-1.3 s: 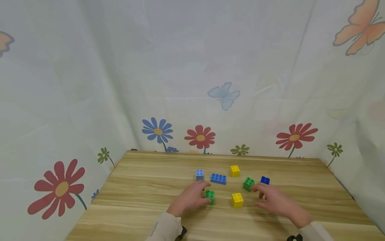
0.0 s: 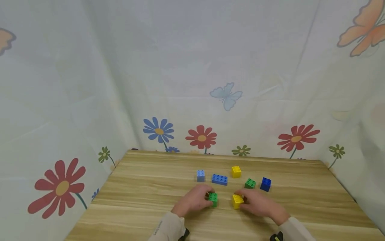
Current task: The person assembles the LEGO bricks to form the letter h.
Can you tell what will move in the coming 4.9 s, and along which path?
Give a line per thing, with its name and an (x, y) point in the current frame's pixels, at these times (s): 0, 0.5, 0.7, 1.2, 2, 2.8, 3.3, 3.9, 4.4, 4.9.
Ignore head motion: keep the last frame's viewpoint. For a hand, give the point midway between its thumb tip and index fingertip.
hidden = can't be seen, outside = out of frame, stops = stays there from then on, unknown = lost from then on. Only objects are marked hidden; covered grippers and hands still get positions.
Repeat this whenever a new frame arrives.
yellow square brick: (238, 201) (234, 198) (233, 196) (226, 194) (221, 192) (218, 192) stops
right hand: (231, 198) (228, 195) (226, 193) (220, 190) (215, 190) (213, 189) stops

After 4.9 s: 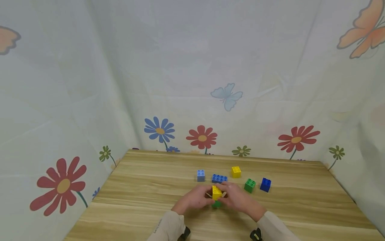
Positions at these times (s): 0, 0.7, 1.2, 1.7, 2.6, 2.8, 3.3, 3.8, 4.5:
green square brick: (217, 205) (217, 205) (217, 205) (217, 205) (212, 202) (205, 200) (189, 189) (181, 182) (178, 176)
yellow square brick: (217, 193) (217, 193) (217, 194) (217, 193) (210, 192) (203, 189) (187, 180) (180, 174) (176, 168)
left hand: (213, 195) (212, 197) (212, 197) (212, 197) (206, 195) (200, 194) (184, 184) (177, 178) (174, 172)
right hand: (211, 190) (211, 191) (211, 191) (211, 191) (215, 189) (219, 188) (225, 187) (228, 187) (232, 188)

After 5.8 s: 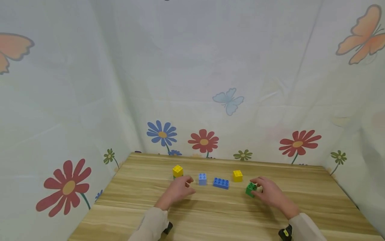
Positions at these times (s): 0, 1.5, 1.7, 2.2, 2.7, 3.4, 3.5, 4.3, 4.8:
light blue square brick: (203, 179) (204, 180) (205, 181) (204, 185) (208, 192) (213, 199) (214, 200) (217, 203) (218, 204)
green square brick: (251, 190) (250, 190) (250, 190) (249, 191) (248, 192) (240, 194) (239, 194) (232, 196) (229, 197)
left hand: (191, 184) (200, 179) (201, 179) (201, 183) (204, 190) (209, 198) (210, 198) (213, 201) (214, 202)
right hand: (245, 185) (243, 185) (242, 185) (242, 188) (240, 189) (232, 190) (232, 190) (226, 193) (222, 192)

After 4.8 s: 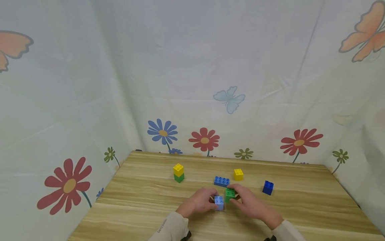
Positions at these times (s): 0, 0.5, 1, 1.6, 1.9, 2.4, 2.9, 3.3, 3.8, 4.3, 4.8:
green square brick: (230, 195) (226, 196) (225, 197) (224, 197) (224, 197) (223, 197) stops
right hand: (223, 191) (221, 194) (220, 194) (219, 194) (219, 194) (217, 194) stops

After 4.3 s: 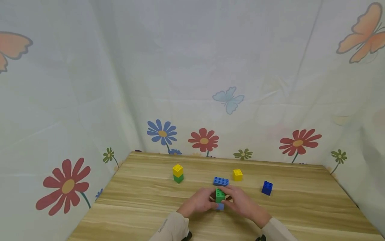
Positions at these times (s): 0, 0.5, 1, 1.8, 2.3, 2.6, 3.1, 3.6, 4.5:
light blue square brick: (220, 207) (220, 207) (220, 206) (220, 207) (220, 207) (220, 207) (220, 207) (219, 205) (206, 193)
green square brick: (220, 195) (220, 195) (221, 195) (220, 195) (220, 196) (220, 195) (221, 196) (219, 194) (206, 182)
left hand: (215, 198) (215, 199) (216, 198) (215, 199) (215, 199) (215, 199) (215, 199) (214, 197) (202, 185)
right hand: (215, 193) (215, 192) (215, 192) (215, 192) (215, 193) (215, 192) (214, 193) (213, 192) (202, 179)

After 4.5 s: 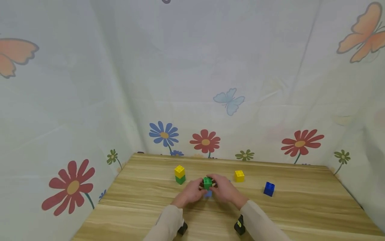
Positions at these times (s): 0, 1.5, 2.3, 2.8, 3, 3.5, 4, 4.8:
green square brick: (180, 180) (180, 180) (180, 180) (180, 180) (180, 180) (182, 180) (182, 180) (185, 186)
light blue square brick: (208, 194) (207, 186) stops
left hand: (204, 186) (198, 180) (182, 183) (174, 179) (174, 176) (177, 173) (178, 172) (181, 178)
right hand: (204, 180) (210, 175) (221, 182) (220, 182) (219, 182) (216, 181) (215, 180) (217, 184)

